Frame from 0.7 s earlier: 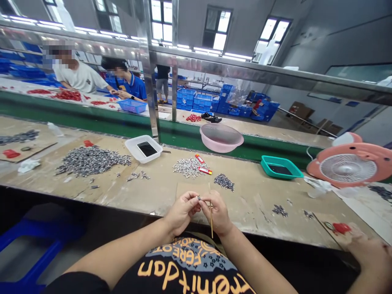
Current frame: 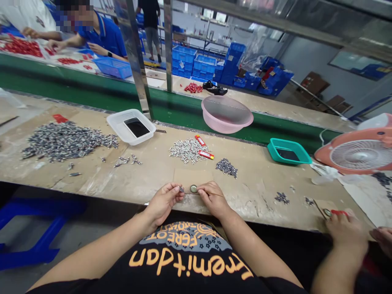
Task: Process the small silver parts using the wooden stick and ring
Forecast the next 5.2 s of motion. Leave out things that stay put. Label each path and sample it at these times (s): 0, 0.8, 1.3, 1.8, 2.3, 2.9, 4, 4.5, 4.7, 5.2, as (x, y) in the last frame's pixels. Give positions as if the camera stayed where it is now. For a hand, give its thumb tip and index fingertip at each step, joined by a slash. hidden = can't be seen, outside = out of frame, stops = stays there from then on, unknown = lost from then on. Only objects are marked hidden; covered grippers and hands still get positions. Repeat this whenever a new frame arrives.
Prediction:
thin wooden stick: (209, 194) (209, 192) (207, 195) (211, 194) (207, 197) (213, 193) (195, 171) (204, 191) (210, 199) (208, 203)
tiny silver part: hidden hidden hidden hidden hidden hidden hidden (189, 177) (192, 187) (191, 192)
left hand: (180, 188)/(180, 187) (182, 188)/(182, 189) (182, 188)/(181, 189) (182, 187)/(181, 188) (182, 188)/(182, 189) (181, 188)/(181, 189) (177, 187)/(177, 187) (177, 186)/(177, 185) (180, 188)/(180, 186) (187, 193)/(186, 189)
right hand: (200, 191)/(196, 191) (194, 190)/(190, 193) (192, 192)/(188, 196) (199, 190)/(196, 193) (193, 193)/(188, 197) (196, 180)/(191, 180) (189, 165)/(185, 165) (191, 180)/(188, 178) (194, 187)/(194, 185) (191, 193)/(194, 191)

